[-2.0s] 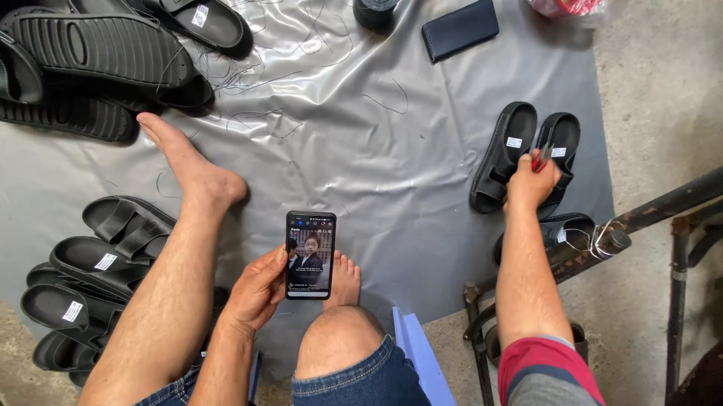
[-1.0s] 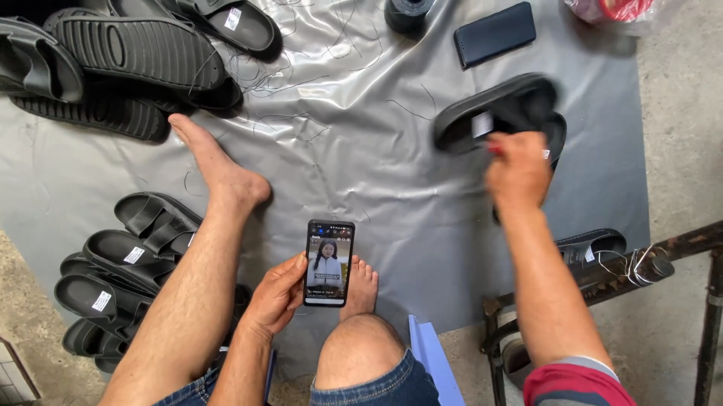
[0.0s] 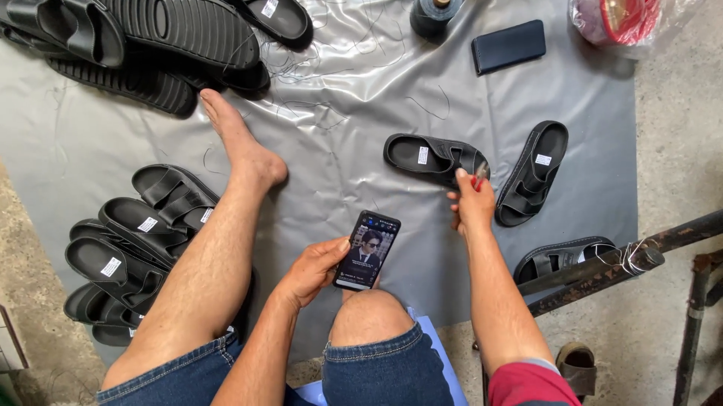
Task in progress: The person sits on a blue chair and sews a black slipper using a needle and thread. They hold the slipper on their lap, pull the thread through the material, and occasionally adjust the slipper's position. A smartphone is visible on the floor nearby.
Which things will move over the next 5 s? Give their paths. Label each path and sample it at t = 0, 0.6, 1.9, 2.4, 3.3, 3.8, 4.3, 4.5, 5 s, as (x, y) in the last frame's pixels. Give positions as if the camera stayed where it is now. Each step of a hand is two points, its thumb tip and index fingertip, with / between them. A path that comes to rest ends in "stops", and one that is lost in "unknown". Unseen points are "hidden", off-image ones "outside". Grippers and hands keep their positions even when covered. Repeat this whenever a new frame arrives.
black smartphone: (367, 251) (364, 249) (364, 247) (376, 252) (427, 188) (434, 175) (433, 174) (434, 173) (444, 160)
red thread snips: (479, 177) (466, 156) (460, 162) (430, 225) (479, 176) (478, 170) (477, 168) (477, 165) (488, 148)
right hand: (457, 173)/(462, 183) (440, 155)/(447, 162) (441, 162)/(451, 169) (412, 217)/(406, 220) (461, 172)/(455, 168) (466, 160)/(460, 159) (466, 157)/(460, 157) (467, 154)/(460, 154) (475, 139)/(469, 139)

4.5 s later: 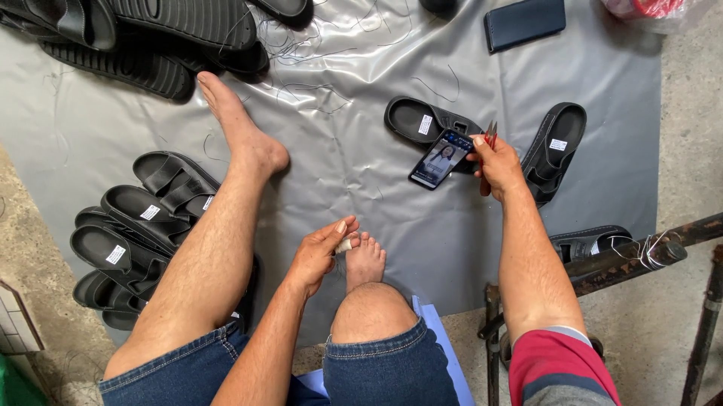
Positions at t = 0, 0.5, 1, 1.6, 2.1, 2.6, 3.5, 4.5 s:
black smartphone: (442, 159) (453, 145) (454, 141) (442, 172) stops
red thread snips: (488, 150) (500, 132) (502, 132) (499, 238) outside outside outside outside
black slipper with white stitching: (124, 319) (124, 319) (124, 319) (124, 319) (124, 319) (229, 291) outside outside
left hand: (197, 77)/(199, 85) (198, 76)/(200, 87) (197, 78)/(200, 86) (250, 285)/(266, 256) outside (223, 299)/(237, 306) outside outside
right hand: (477, 138)/(470, 139) (487, 122)/(480, 122) (493, 121)/(485, 117) (500, 225)/(495, 214) (408, 219)/(411, 209) (286, 121)/(284, 95) outside outside

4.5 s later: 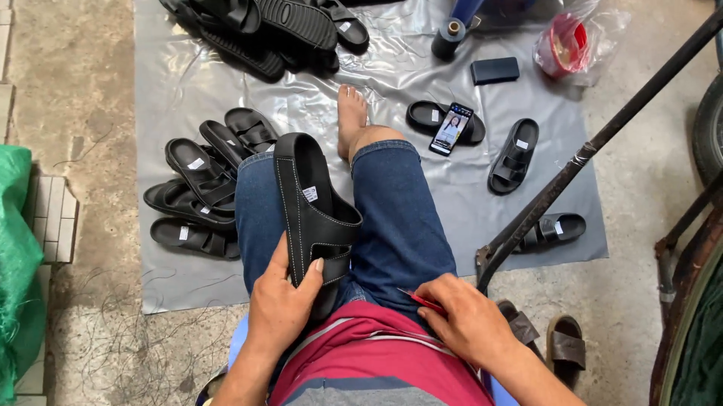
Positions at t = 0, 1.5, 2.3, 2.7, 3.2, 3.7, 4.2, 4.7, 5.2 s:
red thread snips: (423, 301) (421, 321) stops
black slipper with white stitching: (313, 220) (333, 212) (333, 212) (333, 209) (335, 212) (337, 212) (340, 210) stops
sewing needle with thread: hidden hidden hidden hidden (354, 271) (359, 271) (371, 267) (371, 264) (367, 262)
left hand: (317, 266)/(294, 224) (245, 249)/(282, 205) (279, 249)/(274, 224) (357, 296)/(328, 240) (362, 303)/(336, 247) (362, 301)/(338, 247) (374, 293)/(353, 241) (371, 291)/(350, 239) (378, 290)/(356, 239)
right hand: (424, 311)/(419, 299) (362, 258)/(353, 254) (427, 187)/(419, 186) (390, 243)/(371, 224) (388, 280)/(357, 267) (400, 276)/(360, 267) (403, 279)/(375, 262) (393, 272)/(372, 263) (379, 271)/(370, 261)

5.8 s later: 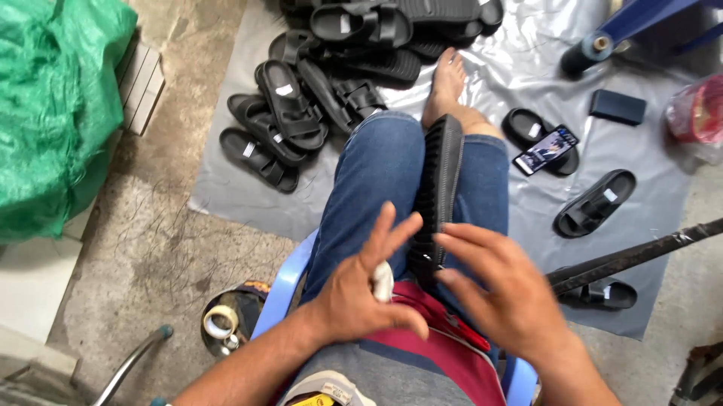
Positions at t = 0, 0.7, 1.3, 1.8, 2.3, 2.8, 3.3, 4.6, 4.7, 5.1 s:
sewing needle with thread: (427, 257) (427, 262) (430, 261) (423, 258) (435, 258) (515, 229) (442, 266) (441, 256) stops
left hand: (421, 335)/(385, 207) (417, 276)/(424, 263) (418, 273)/(426, 271) (414, 272)/(412, 246) (420, 280)/(443, 247) (409, 281)/(433, 241) (245, 233)/(253, 205) (363, 246)/(369, 223) stops
right hand: (443, 278)/(440, 239) (437, 275)/(435, 272) (443, 267)/(440, 265) (445, 289)/(437, 260) (444, 286)/(439, 260) (560, 276)/(569, 231) (456, 272)/(452, 264) (446, 258)/(447, 259) stops

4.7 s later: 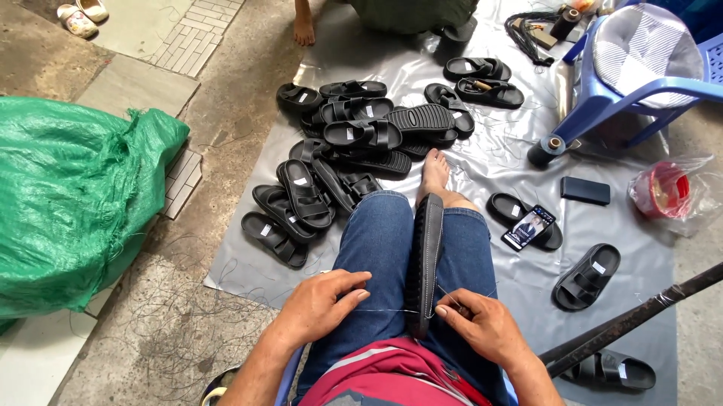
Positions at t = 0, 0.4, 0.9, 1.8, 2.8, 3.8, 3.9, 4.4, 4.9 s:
sewing needle with thread: (435, 309) (435, 310) (434, 311) (434, 311) (453, 316) (438, 176) (439, 168) (443, 164) (444, 157)
left hand: (364, 293)/(369, 276) (366, 296)/(372, 280) (367, 297)/(372, 280) (366, 293)/(373, 279) (413, 326)/(409, 279) (429, 335)/(417, 271) stops
right hand: (439, 310)/(441, 313) (439, 310)/(440, 313) (439, 309)/(441, 312) (440, 308)/(440, 312) (465, 319)/(463, 318) (440, 174)/(448, 172) (440, 167)/(449, 167) (441, 165)/(455, 166) (442, 158)/(458, 157)

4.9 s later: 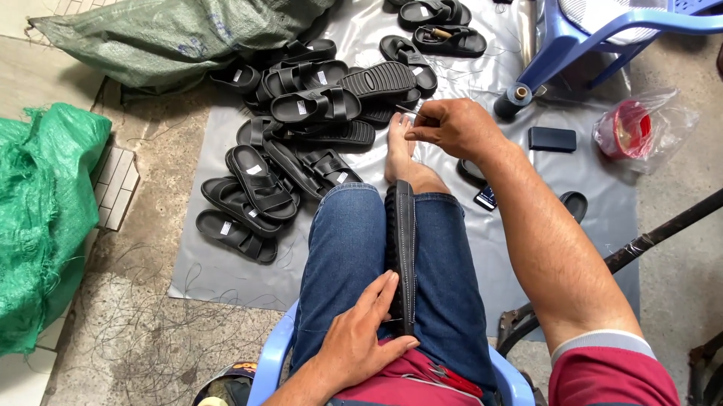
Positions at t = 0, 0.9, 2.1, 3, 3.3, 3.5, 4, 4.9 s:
black slipper with white stitching: (400, 258) (401, 258) (402, 255) (401, 260) (406, 262) (416, 268) (418, 274) (405, 270)
sewing needle with thread: (408, 136) (467, 52) (420, 251) (405, 118) (406, 120) (411, 122) (428, 121) (441, 118)
left hand: (413, 344)/(394, 273) (413, 343)/(395, 273) (414, 346)/(397, 275) (415, 346)/(396, 278) (419, 348)/(398, 270) (419, 356)/(409, 279) (432, 373)/(423, 295) (415, 365)/(403, 295)
right hand: (406, 138)/(423, 135) (465, 48)/(469, 47) (415, 268)/(425, 264) (401, 117)/(411, 108) (406, 119)/(413, 117) (411, 122)/(416, 121) (430, 118)/(434, 114) (447, 113)/(456, 107)

